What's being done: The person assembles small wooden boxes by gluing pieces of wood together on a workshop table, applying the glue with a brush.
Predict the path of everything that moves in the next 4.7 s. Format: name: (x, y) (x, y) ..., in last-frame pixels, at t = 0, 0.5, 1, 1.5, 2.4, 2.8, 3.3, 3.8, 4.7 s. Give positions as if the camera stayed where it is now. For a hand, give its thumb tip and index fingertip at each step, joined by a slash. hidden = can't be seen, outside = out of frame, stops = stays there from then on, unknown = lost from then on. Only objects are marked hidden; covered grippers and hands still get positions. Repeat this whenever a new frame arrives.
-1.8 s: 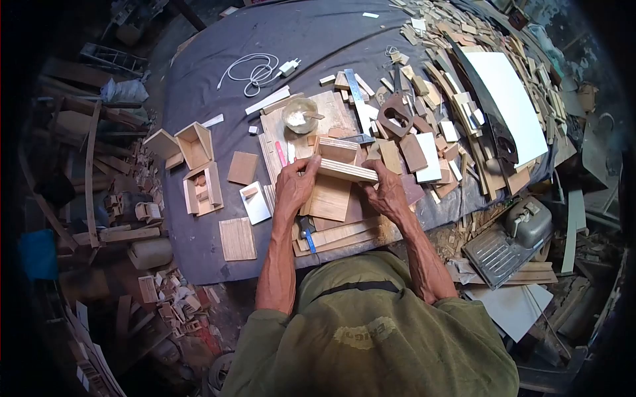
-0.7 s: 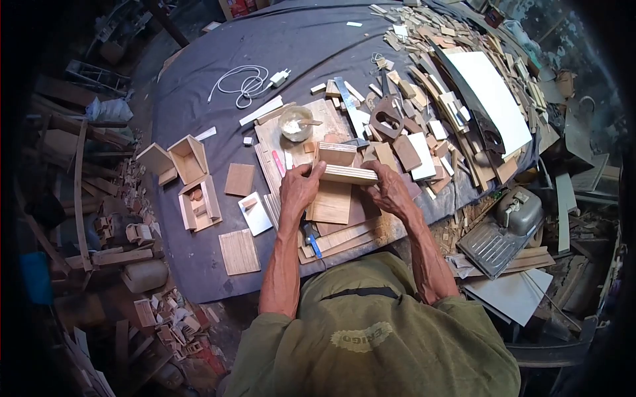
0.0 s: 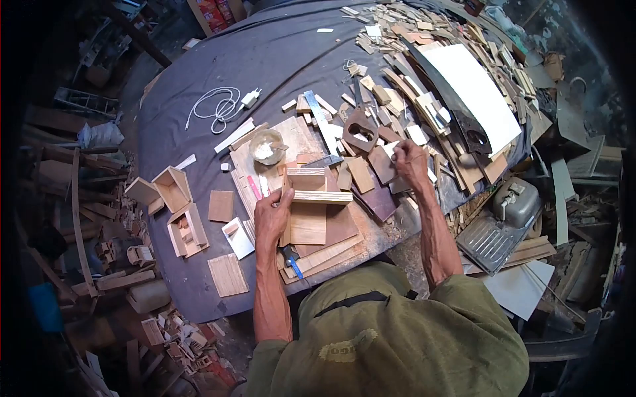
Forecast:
small white rectangular board: (393, 151) (398, 159) (410, 144) (418, 145) stops
left hand: (291, 191)/(287, 194) (292, 190)/(288, 191) (292, 190)/(288, 193) (291, 191)/(287, 193) (268, 242)/(267, 248) (259, 231)/(253, 223) (262, 226)/(249, 220) (261, 222)/(254, 221) (247, 214)/(244, 212)
right hand: (397, 148)/(395, 151) (398, 168)/(412, 162) (422, 146)/(427, 139) (375, 208)/(386, 190) (326, 238)/(332, 238) (310, 262)/(318, 258) (311, 264)/(318, 260) (314, 263)/(321, 260) (326, 255)/(332, 256)

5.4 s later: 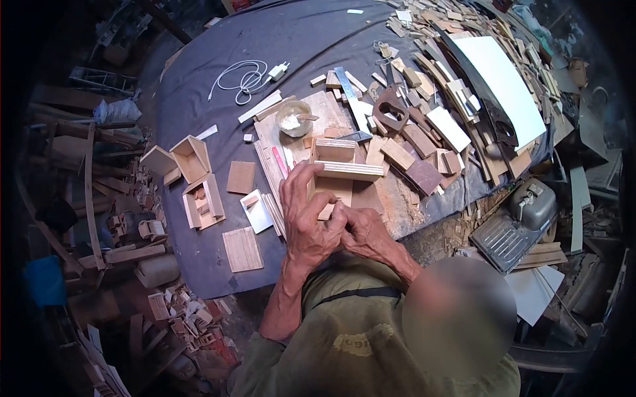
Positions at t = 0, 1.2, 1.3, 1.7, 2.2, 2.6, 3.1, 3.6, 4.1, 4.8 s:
thick plywood panel: (350, 171) (356, 172) (356, 172) (356, 173) (356, 173) (356, 173) (356, 173) (358, 178) (393, 169) (367, 167)
partly assembled three-sided wooden box: (333, 186) (333, 186) (333, 186) (333, 186) (333, 186) (333, 186) (333, 186) (333, 186) (334, 181) (290, 183)
dark pencil: hidden (371, 214) (371, 214) (371, 213) (372, 214) (372, 214) (407, 208) (401, 197) (429, 201) (413, 191)
left hand: (338, 205)/(332, 195) (328, 196)/(339, 168) stops
right hand: (333, 226)/(334, 213) (364, 203)/(359, 195) (364, 202)/(359, 194) (363, 202)/(359, 193) (363, 202)/(359, 194) (363, 202)/(360, 194) (401, 188)/(396, 179) (388, 187)/(391, 174) (418, 189)/(421, 179) (398, 180)/(399, 172)

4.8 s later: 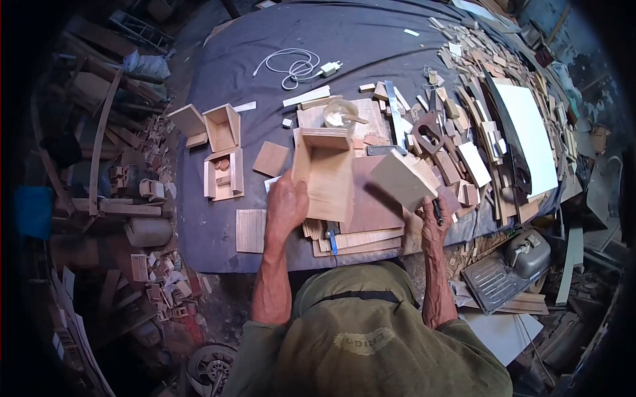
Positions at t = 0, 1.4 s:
thick plywood panel: (401, 180) (374, 183)
partly assembled three-sided wooden box: (325, 177) (236, 205)
left hand: (302, 181)/(300, 173) (226, 220)/(226, 214)
right hand: (426, 199)/(427, 192) (304, 173)/(305, 157)

